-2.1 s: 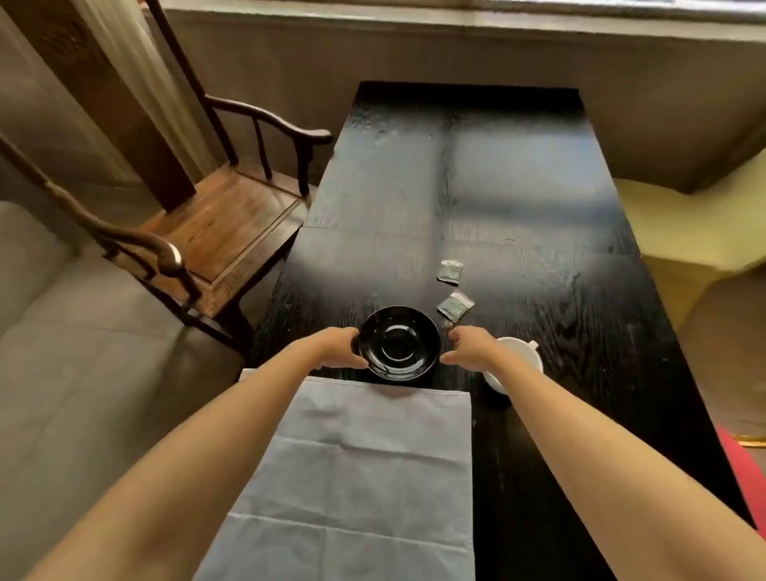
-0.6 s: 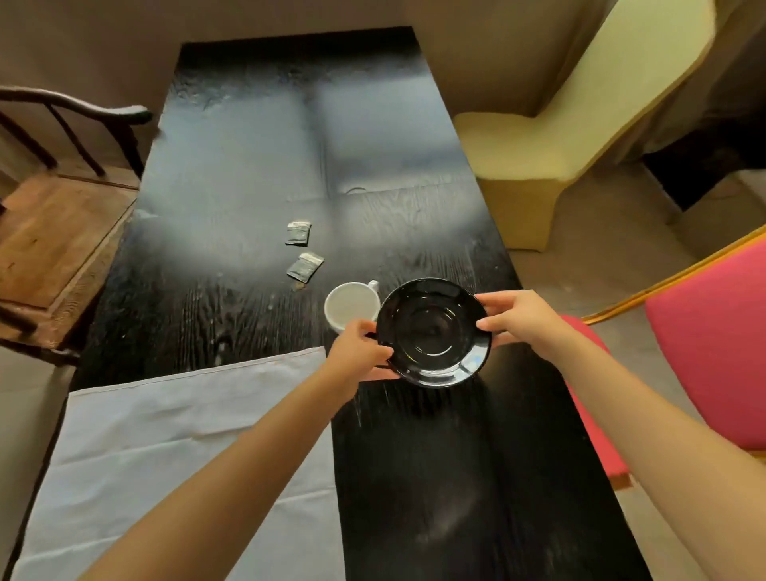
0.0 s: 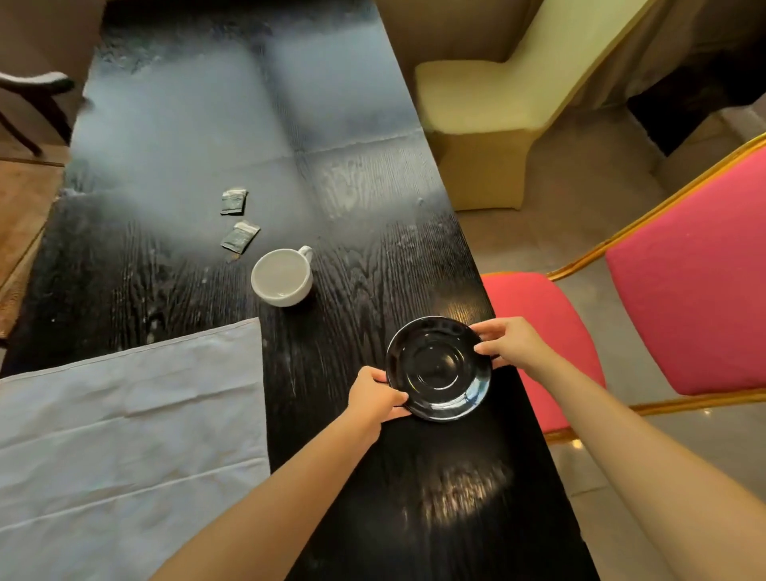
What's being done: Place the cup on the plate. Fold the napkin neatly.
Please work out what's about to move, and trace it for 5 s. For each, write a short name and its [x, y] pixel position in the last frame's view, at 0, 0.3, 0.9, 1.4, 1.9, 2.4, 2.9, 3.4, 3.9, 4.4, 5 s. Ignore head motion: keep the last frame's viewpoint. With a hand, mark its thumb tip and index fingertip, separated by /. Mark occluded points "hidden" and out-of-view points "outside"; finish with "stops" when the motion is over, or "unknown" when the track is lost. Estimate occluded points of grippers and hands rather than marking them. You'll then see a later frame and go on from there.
white cup: [283, 277] [283, 277] [283, 277] [284, 276] [313, 276] [427, 344] [456, 359] [449, 362] stops
left hand: [404, 399]/[391, 379] [411, 403]/[399, 382] [317, 352]/[298, 335] [298, 303]/[259, 263] [336, 303]/[289, 267] [457, 371]/[399, 329] [483, 390]/[431, 353] [476, 393]/[427, 355] [474, 393]/[421, 357] [361, 339]/[337, 315] [70, 456]/[82, 417]
right hand: [484, 353]/[469, 332] [482, 347]/[471, 330] [413, 285]/[408, 277] [310, 254]/[302, 248] [329, 248]/[328, 245] [435, 309]/[430, 306] [443, 319]/[436, 317] [440, 320]/[431, 313] [448, 319]/[434, 314] [430, 289]/[426, 275] [172, 428]/[226, 367]

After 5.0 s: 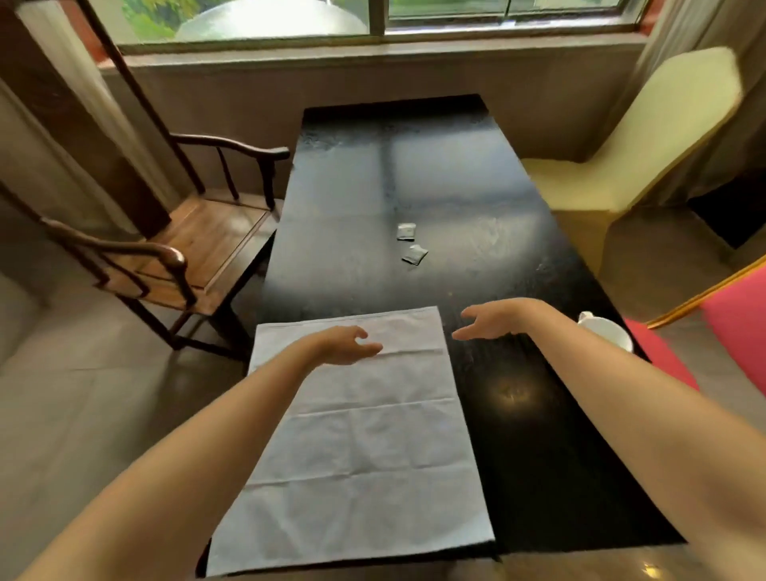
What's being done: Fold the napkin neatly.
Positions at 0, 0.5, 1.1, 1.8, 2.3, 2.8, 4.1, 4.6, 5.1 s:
white cloth napkin: [353, 425] [353, 425] [353, 425] [350, 420] [356, 396] [354, 385] [352, 376] stops
left hand: [380, 346]/[362, 335] [300, 511]/[288, 463] [279, 567]/[266, 500] [238, 543]/[256, 519] [241, 430]/[254, 428] [252, 361]/[258, 365] [314, 358]/[307, 342] [270, 368]/[251, 353] [290, 396]/[275, 376]
right hand: [453, 331]/[465, 311] [382, 497]/[388, 446] [408, 519]/[416, 460] [449, 500]/[428, 487] [449, 387]/[449, 394] [435, 347]/[436, 351] [326, 359]/[328, 346] [412, 335]/[426, 317] [379, 381]/[383, 356]

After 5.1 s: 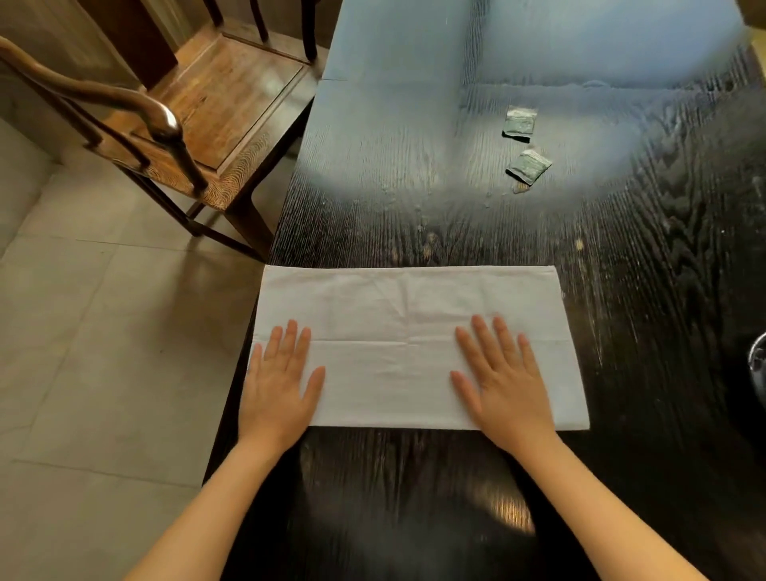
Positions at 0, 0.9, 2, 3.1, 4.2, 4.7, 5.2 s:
white cloth napkin: [409, 347] [410, 343] [410, 297] [408, 299] [435, 286] [455, 308] [408, 306]
left hand: [321, 365]/[302, 327] [245, 410]/[292, 375] [264, 267]/[262, 281] [335, 307]/[315, 263] [271, 256]/[280, 256] [331, 297]/[320, 258] [444, 327]/[447, 290]
right hand: [455, 369]/[463, 325] [533, 415]/[525, 386] [549, 256]/[556, 269] [487, 298]/[500, 257] [602, 264]/[592, 268] [576, 300]/[592, 284] [507, 296]/[520, 283]

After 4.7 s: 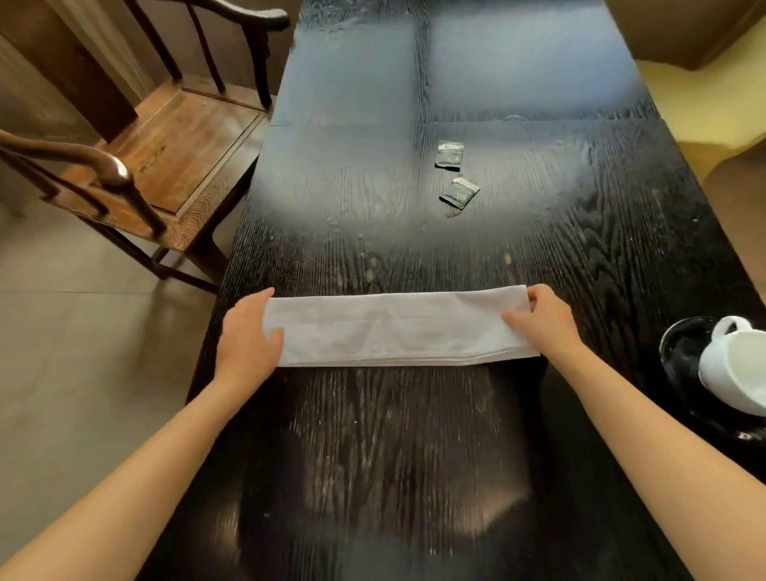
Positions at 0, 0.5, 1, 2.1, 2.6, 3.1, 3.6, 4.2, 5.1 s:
white cloth napkin: [397, 327] [349, 329] [347, 329] [361, 323] [381, 333] [378, 344] [381, 351] [381, 354] [390, 340]
left hand: [277, 326]/[266, 290] [387, 346]/[389, 311] [374, 352]/[375, 312] [275, 296]/[280, 292] [370, 326]/[369, 302] [344, 329]/[304, 300] [345, 344]/[312, 325] [349, 336]/[327, 305] [355, 327]/[343, 297]
right hand: [507, 310]/[521, 294] [437, 311]/[448, 298] [397, 304]/[402, 306] [385, 347]/[394, 296] [392, 340]/[405, 308] [393, 388]/[413, 351] [392, 309]/[396, 310] [369, 305]/[348, 278] [396, 296]/[387, 286]

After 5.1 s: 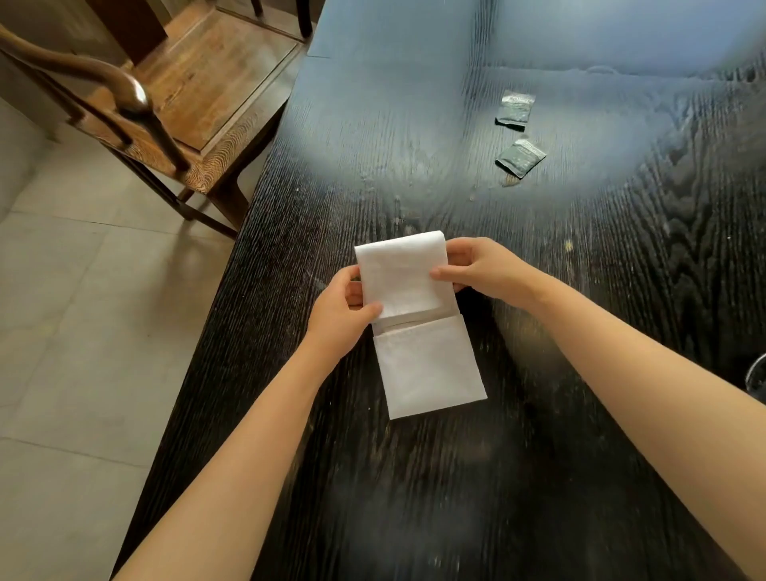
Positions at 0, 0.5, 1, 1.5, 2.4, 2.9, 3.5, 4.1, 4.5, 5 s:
white cloth napkin: [418, 323] [418, 324] [429, 352] [430, 359] [425, 362] [425, 362] [431, 367] [508, 203] outside outside
left hand: [380, 304]/[370, 268] [387, 305]/[374, 270] [380, 334]/[389, 327] [380, 358]/[389, 352] [405, 364]/[391, 321] [371, 317]/[353, 270] [448, 351]/[448, 324] [503, 124]/[518, 139] unknown
right hand: [431, 275]/[421, 262] [437, 289]/[424, 271] [460, 318]/[444, 307] [471, 350]/[452, 328] [428, 372]/[441, 315] [509, 364]/[525, 329] [453, 375]/[464, 384] [604, 157]/[557, 214] unknown

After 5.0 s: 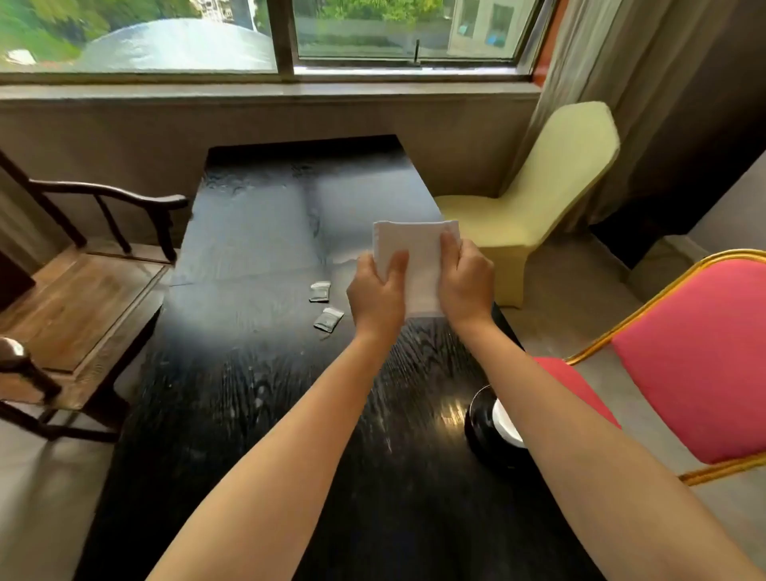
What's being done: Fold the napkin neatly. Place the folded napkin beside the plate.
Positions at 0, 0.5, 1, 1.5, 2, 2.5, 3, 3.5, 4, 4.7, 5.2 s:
white cloth napkin: [416, 266] [485, 331] [481, 350] [482, 350] [478, 343] stops
green tea packet: [328, 319] [328, 319] [328, 319] [328, 319] [328, 319] [328, 319] [327, 318] [305, 322] [312, 318] [417, 295] [527, 364]
green tea packet: [320, 291] [320, 291] [320, 291] [320, 291] [320, 291] [320, 291] [320, 291] [321, 292] [329, 301] [427, 300] [545, 361]
left hand: [401, 243]/[392, 261] [464, 323]/[460, 327] [470, 355]/[460, 342] [468, 354]/[460, 340] [384, 339]/[381, 334] [326, 321]/[310, 311] [324, 319]/[319, 315] [303, 322]/[302, 316] [310, 315]/[312, 307] [411, 289]/[416, 294] [527, 354]/[522, 347]
right hand: [447, 229]/[441, 257] [499, 313]/[498, 324] [500, 345]/[494, 341] [501, 349]/[497, 339] [431, 314]/[433, 304] [341, 313]/[349, 308] [332, 313]/[330, 309] [320, 290]/[327, 282] [324, 297]/[324, 290] [424, 297]/[423, 298] [541, 353]/[532, 348]

